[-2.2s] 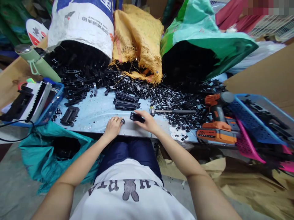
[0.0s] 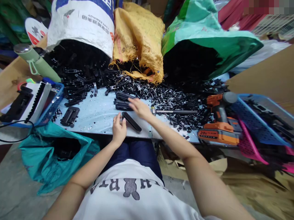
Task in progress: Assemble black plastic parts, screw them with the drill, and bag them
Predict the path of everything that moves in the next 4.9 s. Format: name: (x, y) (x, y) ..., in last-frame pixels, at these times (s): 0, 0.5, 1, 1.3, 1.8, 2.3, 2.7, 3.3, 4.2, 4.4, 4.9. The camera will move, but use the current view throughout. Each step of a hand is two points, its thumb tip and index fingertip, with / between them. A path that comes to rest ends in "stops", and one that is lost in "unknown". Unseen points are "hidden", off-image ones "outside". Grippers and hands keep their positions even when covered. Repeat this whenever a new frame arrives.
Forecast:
short black plastic link: (122, 119) (128, 133) (130, 134) (129, 134) hidden hidden hidden (126, 129) stops
long black plastic lever: hidden hidden hidden (148, 70) (145, 129) (144, 130) (145, 128) (147, 128) (148, 128) (148, 128) (144, 129)
left hand: (123, 120)/(121, 112) (129, 123)/(135, 120) (130, 124)/(136, 120) (132, 124)/(135, 119) (143, 132)/(139, 121) (143, 135)/(139, 122) (143, 132)/(139, 122) (92, 99)/(91, 97) (125, 122)/(123, 118) (122, 123)/(122, 119) (120, 124)/(122, 120)
right hand: (133, 104)/(129, 99) (147, 87)/(144, 86) (145, 86)/(141, 87) (148, 82)/(144, 81) (146, 132)/(145, 129) (147, 133)/(147, 129) (147, 130)/(148, 127) (148, 126)/(146, 120) (147, 117)/(146, 115) (145, 122)/(144, 120) (144, 129)/(141, 123)

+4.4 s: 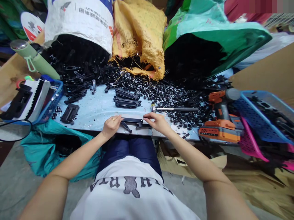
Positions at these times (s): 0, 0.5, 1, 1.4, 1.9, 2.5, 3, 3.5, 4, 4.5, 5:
short black plastic link: (126, 127) (125, 128) (134, 130) (133, 154) (125, 131) (130, 141) (134, 125) hidden hidden hidden hidden
black plastic channel bar: (132, 120) (131, 121) (137, 126) (137, 149) (127, 127) (134, 139) (135, 121) (126, 110) stops
long black plastic lever: (147, 126) (144, 127) (148, 131) (148, 154) (135, 130) (142, 144) (141, 122) (128, 113) stops
short black plastic link: hidden hidden hidden hidden hidden hidden hidden hidden hidden (97, 90) (112, 114)
black plastic channel bar: hidden hidden hidden hidden hidden hidden hidden hidden (152, 85) (148, 124) (142, 123)
left hand: (121, 121)/(122, 117) (120, 122)/(121, 118) (138, 127)/(131, 126) (129, 145)/(132, 151) (125, 122)/(118, 126) (128, 137)/(123, 135) (134, 127)/(136, 117) (108, 94)/(103, 90) (98, 88)/(95, 86) (97, 94)/(93, 92) (116, 126)/(113, 116)
right hand: (145, 120)/(144, 118) (143, 126)/(140, 121) (149, 137)/(157, 129) (160, 143)/(146, 140) (133, 136)/(136, 124) (147, 144)/(148, 135) (130, 93)/(129, 90) (147, 70)/(147, 69) (158, 91)/(161, 87) (161, 132)/(153, 126) (143, 127)/(141, 118)

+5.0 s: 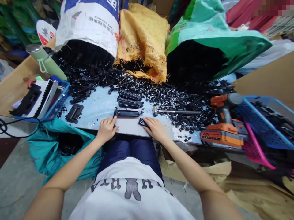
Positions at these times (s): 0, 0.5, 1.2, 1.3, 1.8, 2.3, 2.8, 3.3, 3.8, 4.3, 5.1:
short black plastic link: (115, 114) (123, 117) (135, 119) (135, 118) (131, 125) (130, 129) (130, 131) (122, 126) hidden hidden (133, 129)
black plastic channel bar: (144, 124) (143, 125) (142, 120) (141, 122) (141, 124) (135, 119) (135, 121) (126, 122) (128, 123) (133, 123) (138, 123)
long black plastic lever: hidden hidden hidden hidden hidden hidden (179, 77) (166, 109) (148, 129) (155, 128) (158, 130)
left hand: (119, 126)/(115, 116) (123, 121)/(121, 116) (136, 122)/(138, 115) (136, 120)/(137, 113) (133, 124)/(131, 115) (133, 120)/(133, 118) (135, 122)/(135, 115) (147, 124)/(146, 117) (143, 133)/(139, 120) (149, 123)/(149, 113) (125, 116)/(126, 116)
right hand: (145, 128)/(143, 119) (143, 120)/(140, 115) (140, 124)/(138, 114) (141, 123)/(139, 112) (151, 106)/(149, 100) (170, 80)/(170, 78) (174, 82)/(176, 79) (154, 114)/(154, 112) (148, 131)/(149, 129) (152, 131)/(152, 127) (167, 100)/(165, 101)

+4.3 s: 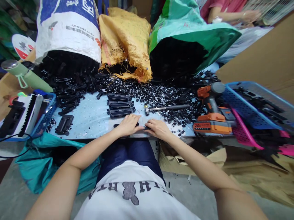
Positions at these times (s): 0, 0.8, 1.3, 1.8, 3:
black plastic channel bar: (125, 125) (131, 125) (131, 125) (133, 126) (122, 128)
long black plastic lever: (147, 128) (150, 129) (150, 129) (147, 129) (129, 135)
left hand: (141, 123)/(140, 113) (116, 120)/(117, 119) (120, 127)/(123, 122) (131, 131)/(130, 122) (125, 132)/(121, 134)
right hand: (145, 131)/(146, 127) (156, 98)/(154, 98) (144, 119)/(143, 118) (143, 129)/(140, 123) (128, 129)/(118, 121)

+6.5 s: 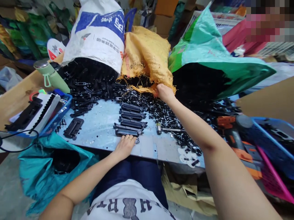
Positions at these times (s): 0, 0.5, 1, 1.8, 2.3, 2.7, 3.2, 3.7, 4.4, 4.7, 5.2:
short black plastic link: (136, 141) (136, 143) (135, 143) (135, 142) (135, 143) (135, 142) (135, 141) (143, 142) (137, 143) hidden hidden
black plastic channel bar: hidden (144, 82) (156, 94) (150, 111) (149, 108) (155, 112) (166, 130) (149, 143) (146, 154) (140, 146) (137, 146)
left hand: (135, 144)/(136, 139) (135, 146)/(135, 141) (134, 146)/(134, 140) (135, 147)/(134, 141) (134, 146)/(134, 141) (134, 146)/(133, 141) (136, 147)/(136, 139) (146, 152)/(146, 140) (139, 153)/(144, 143) (142, 148)/(146, 145) (145, 131)/(144, 127)
right hand: (157, 90)/(157, 89) (144, 84)/(148, 81) (168, 87)/(168, 86) (156, 104)/(157, 93) (148, 111)/(154, 108) (154, 115)/(154, 116) (165, 123)/(155, 118) (152, 149)/(146, 134) (176, 118)/(176, 111) (194, 103)/(191, 102) (187, 150)/(192, 140)

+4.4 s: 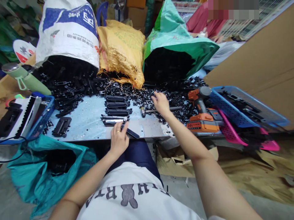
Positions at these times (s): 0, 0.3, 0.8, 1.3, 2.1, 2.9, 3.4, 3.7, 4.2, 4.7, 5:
short black plastic link: (123, 126) hidden hidden hidden hidden hidden (124, 135) stops
black plastic channel bar: (132, 133) (127, 128) (123, 128) (122, 128) (119, 130) (119, 131) (131, 128) stops
long black plastic lever: hidden hidden (147, 114) (142, 133) (138, 133) (141, 131) (149, 131) stops
left hand: (126, 133)/(128, 124) (128, 129)/(132, 127) (127, 112)/(127, 111) (131, 130)/(131, 125) (135, 138)/(130, 125) (134, 138)/(129, 129) (137, 103)/(137, 104) (130, 104)/(132, 103) (111, 128)/(117, 126) (118, 129)/(121, 125) (118, 128)/(120, 125)
right hand: (152, 98)/(153, 93) (166, 84)/(165, 84) (158, 118)/(163, 110) (144, 135)/(143, 133) (137, 136)/(139, 133) (137, 135)/(139, 131) (149, 123)/(148, 120) (156, 101)/(156, 100) (154, 100)/(154, 97) (147, 104)/(146, 102) (137, 106)/(136, 105)

